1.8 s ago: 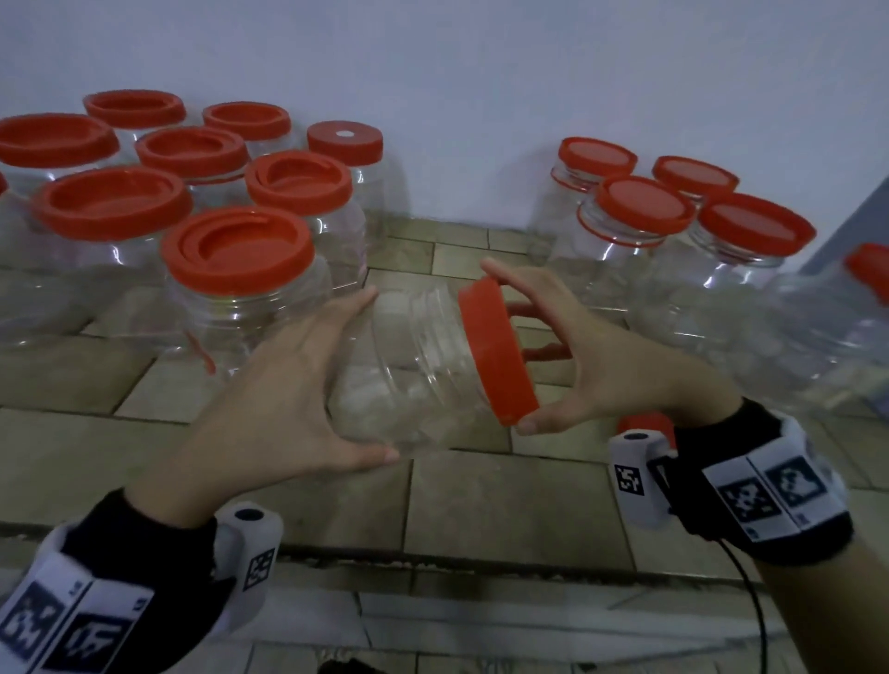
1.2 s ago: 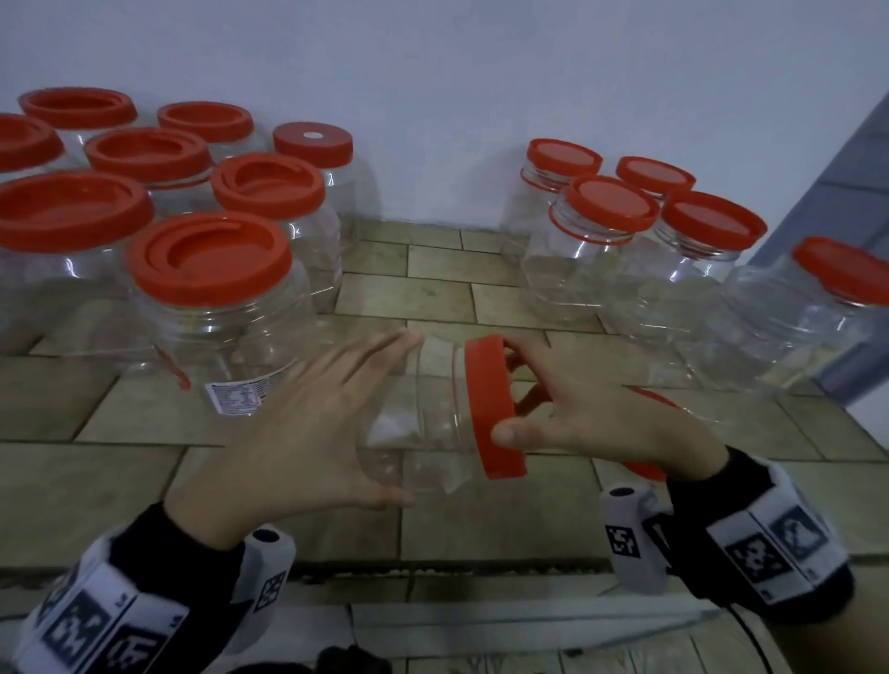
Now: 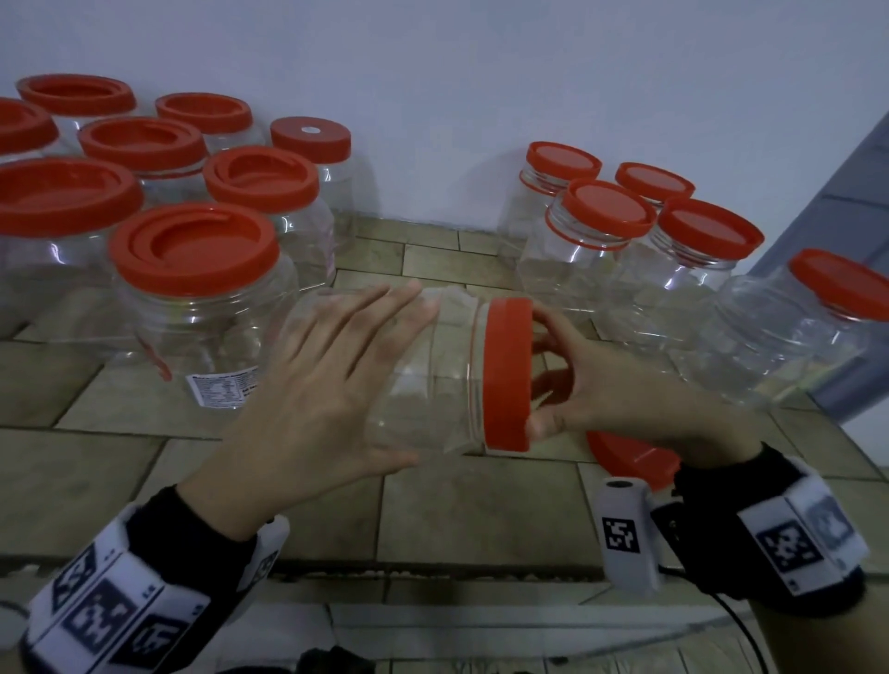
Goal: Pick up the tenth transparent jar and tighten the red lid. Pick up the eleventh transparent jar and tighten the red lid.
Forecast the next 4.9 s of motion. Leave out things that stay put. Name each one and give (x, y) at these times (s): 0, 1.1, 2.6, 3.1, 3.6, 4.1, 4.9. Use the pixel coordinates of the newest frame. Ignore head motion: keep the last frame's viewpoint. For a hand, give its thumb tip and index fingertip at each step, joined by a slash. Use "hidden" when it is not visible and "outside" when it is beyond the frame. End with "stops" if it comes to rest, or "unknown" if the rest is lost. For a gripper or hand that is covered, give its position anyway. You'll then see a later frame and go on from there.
small clear plastic jar: (396, 371) (395, 384) (408, 385) (413, 379) (449, 371) (446, 349) (439, 213)
plain red lid: (508, 374) (514, 393) (505, 384) (515, 377) (500, 308) (490, 274) (438, 149)
left hand: (434, 462)/(421, 304) (449, 471)/(437, 326) (448, 475)/(434, 322) (455, 469)/(442, 312) (470, 451)/(403, 275) (438, 399)/(394, 254) (403, 357)/(410, 343)
right hand: (542, 442)/(495, 293) (551, 377)/(510, 322) (509, 461)/(516, 303) (530, 395)/(516, 299) (510, 399)/(551, 279) (482, 338)/(533, 255) (424, 178)/(465, 134)

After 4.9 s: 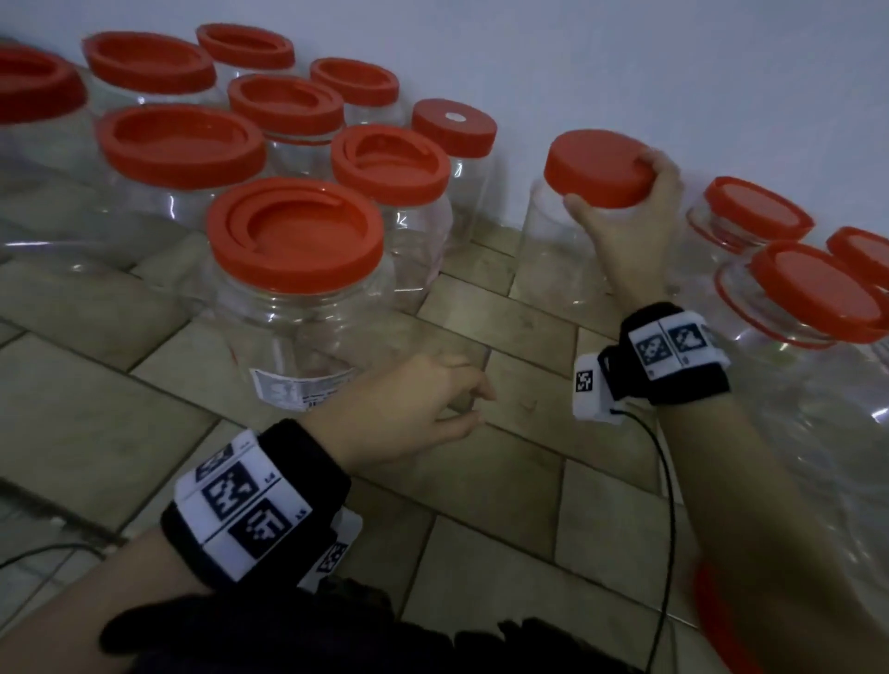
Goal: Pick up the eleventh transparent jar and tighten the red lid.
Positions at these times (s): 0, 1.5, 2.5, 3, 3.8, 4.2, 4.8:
small clear plastic jar: (576, 243) (540, 226) stops
plain red lid: (600, 167) (566, 160) stops
small clear plastic jar: outside outside outside outside (600, 438) (589, 452) (595, 493)
plain red lid: (722, 618) (722, 618) (722, 618) (722, 618) (722, 618) (749, 621) (778, 563)
left hand: (487, 415)/(499, 396) (529, 482)/(534, 469) (762, 557)/(767, 534) (851, 593)/(848, 478) (612, 565)/(609, 346) (592, 570)/(617, 360) (574, 632)/(660, 396)
right hand: (572, 198)/(640, 153) (678, 354)/(732, 316) outside outside (737, 587)/(781, 487) (706, 663)/(736, 527) outside/(819, 425)

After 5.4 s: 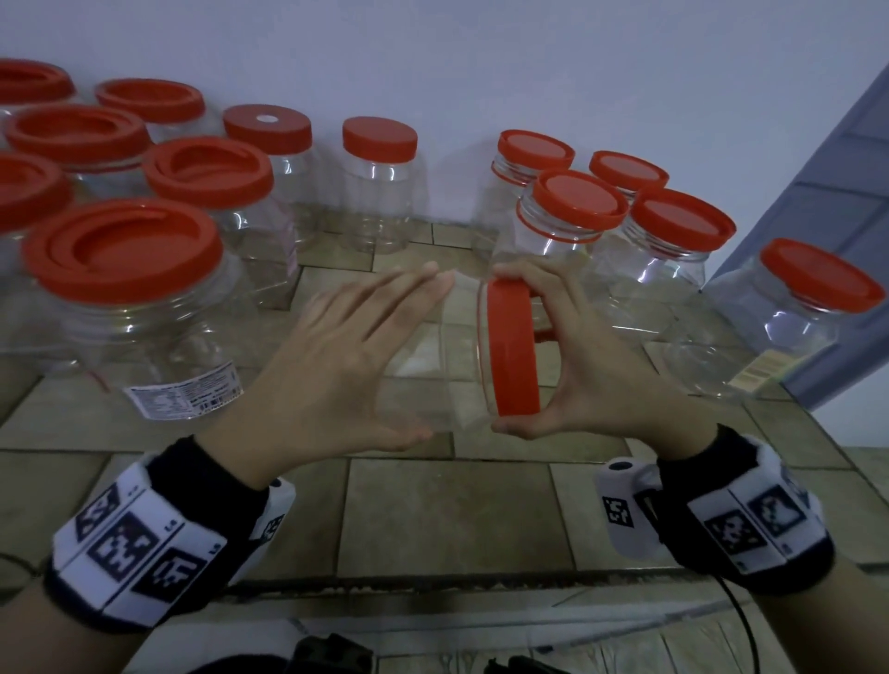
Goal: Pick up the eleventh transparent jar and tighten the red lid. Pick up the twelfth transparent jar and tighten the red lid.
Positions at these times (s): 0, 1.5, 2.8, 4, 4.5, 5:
small clear plastic jar: (410, 350) (399, 344) (387, 349) (371, 345) (375, 314) (401, 311)
plain red lid: (513, 347) (494, 347) (476, 341) (457, 341) (442, 294) (457, 249)
left hand: (435, 438)/(446, 276) (440, 420)/(417, 262) (410, 432)/(400, 274) (415, 429)/(387, 270) (420, 413)/(343, 242) (356, 382)/(354, 318)
right hand: (490, 432)/(491, 270) (475, 413)/(477, 301) (474, 426)/(461, 265) (458, 388)/(458, 259) (422, 346)/(478, 235) (419, 291)/(495, 211)

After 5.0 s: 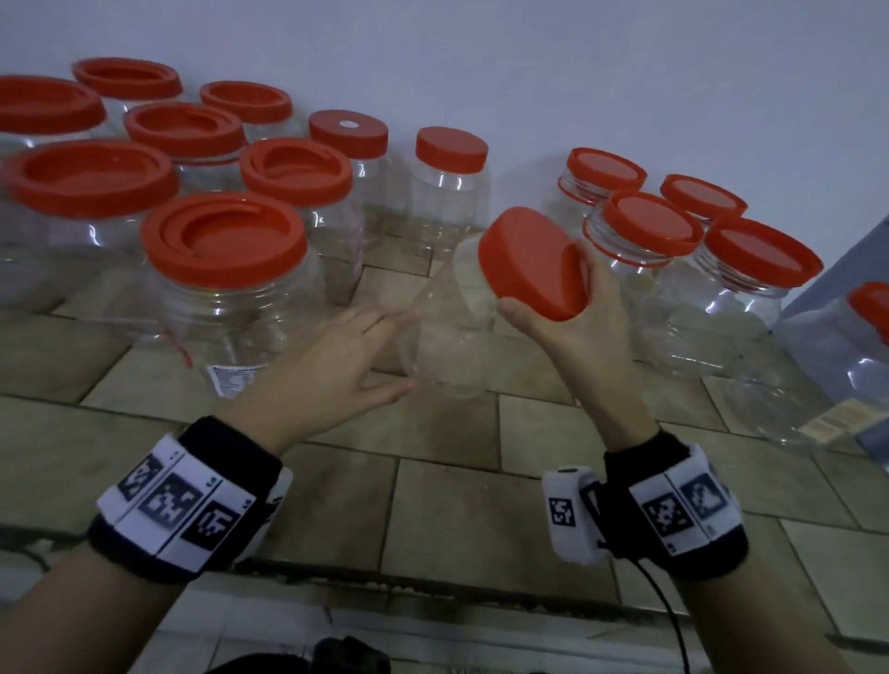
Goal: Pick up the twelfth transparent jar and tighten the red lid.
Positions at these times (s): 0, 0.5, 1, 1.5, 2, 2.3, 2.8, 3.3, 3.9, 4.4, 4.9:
small clear plastic jar: (465, 320) (447, 260) (408, 252) (420, 258) stops
plain red lid: (533, 264) (471, 198) (419, 184) (428, 188) stops
clear jar with red neck ring: (618, 281) (618, 281) (618, 281) (618, 281) (618, 281) (618, 281) (618, 281) (618, 281) (623, 265) (612, 268) (581, 298)
red lid with handle: (651, 222) (651, 222) (651, 222) (651, 222) (651, 222) (652, 222) (688, 239) (717, 280) (730, 260) (730, 252) (655, 266)
left hand: (421, 385)/(419, 322) (398, 374)/(406, 372) (394, 371)/(405, 369) (398, 371)/(406, 370) (426, 373)/(436, 366) (419, 377)/(431, 371) (459, 364)/(469, 352) (554, 276)/(544, 233) (634, 296)/(572, 223) (608, 310)/(571, 215) (569, 361)/(557, 229)
right hand: (492, 303)/(572, 229) (445, 225)/(510, 174) (392, 202)/(457, 159) (489, 251)/(519, 198) (628, 270)/(652, 216) (648, 259)/(652, 220) (698, 265)/(707, 235) (733, 305)/(740, 269) (749, 292)/(767, 257) (758, 285)/(786, 246) (715, 253)/(733, 219)

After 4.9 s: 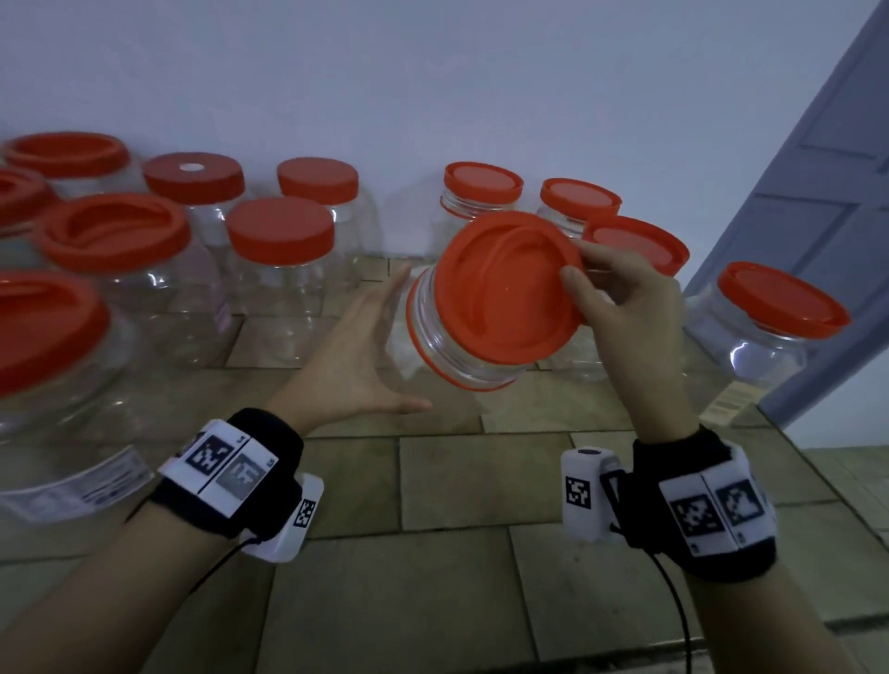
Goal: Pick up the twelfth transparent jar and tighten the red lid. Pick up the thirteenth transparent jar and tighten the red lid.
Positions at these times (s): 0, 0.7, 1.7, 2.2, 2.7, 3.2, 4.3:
clear jar with red neck ring: (424, 341) (371, 412) (337, 432) (330, 425) (339, 434) (332, 424) (301, 401)
red lid with handle: (510, 288) (441, 352) (435, 420) (436, 418) (446, 430) (431, 418) (364, 352)
left hand: (439, 404)/(410, 260) (375, 474)/(345, 314) (352, 526)/(334, 337) (365, 516)/(341, 340) (374, 527)/(360, 354) (364, 513)/(342, 341) (307, 471)/(265, 303)
right hand: (566, 266)/(575, 230) (465, 333)/(478, 272) (423, 509)/(428, 317) (403, 465)/(432, 340) (405, 402)/(431, 355) (404, 420)/(423, 343) (364, 439)/(411, 323)

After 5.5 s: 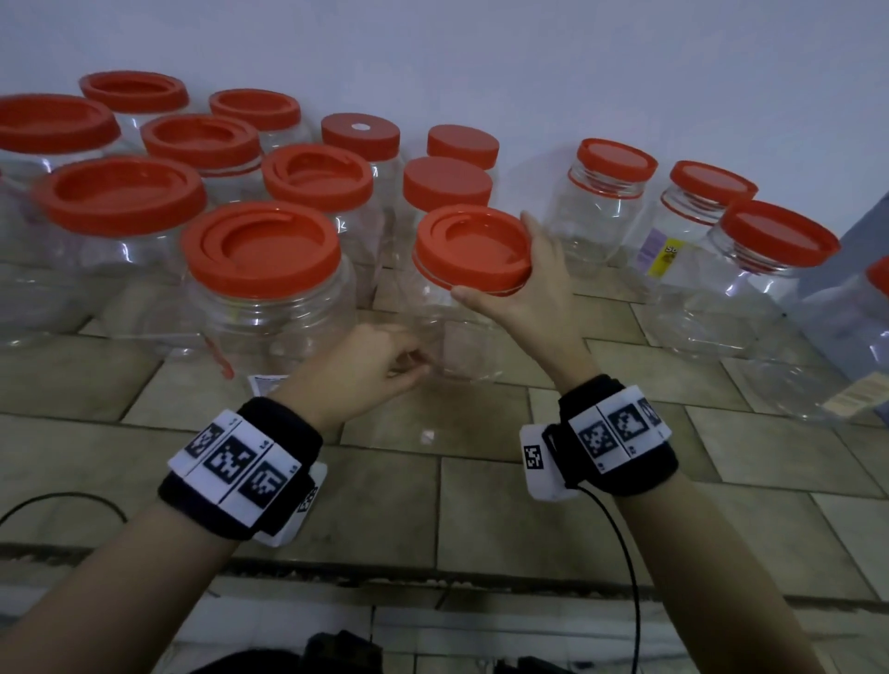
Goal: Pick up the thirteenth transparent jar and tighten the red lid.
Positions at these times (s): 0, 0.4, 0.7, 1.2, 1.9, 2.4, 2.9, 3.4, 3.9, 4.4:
clear jar with red neck ring: (594, 215) (594, 215) (594, 215) (594, 215) (594, 215) (588, 213) (585, 217) (630, 246) (685, 328) (717, 354)
red lid with handle: (617, 158) (617, 158) (617, 158) (617, 158) (617, 158) (619, 155) (626, 158) (733, 155) (762, 277) (728, 310)
left hand: (430, 368)/(431, 365) (429, 370)/(439, 360) (468, 366)/(479, 355) (633, 312)/(645, 296) (615, 228)/(590, 192) (602, 229)/(545, 183) (615, 235)/(540, 195) (661, 284)/(580, 200) (705, 404)/(634, 264) (739, 429)/(662, 278)
right hand: (454, 285)/(524, 211) (482, 274)/(544, 219) (599, 284)/(626, 239) (689, 294)/(691, 261) (661, 181)/(663, 155) (606, 175)/(610, 151) (616, 175)/(617, 157) (781, 132)/(772, 117) (827, 254)/(842, 220) (785, 292)/(777, 288)

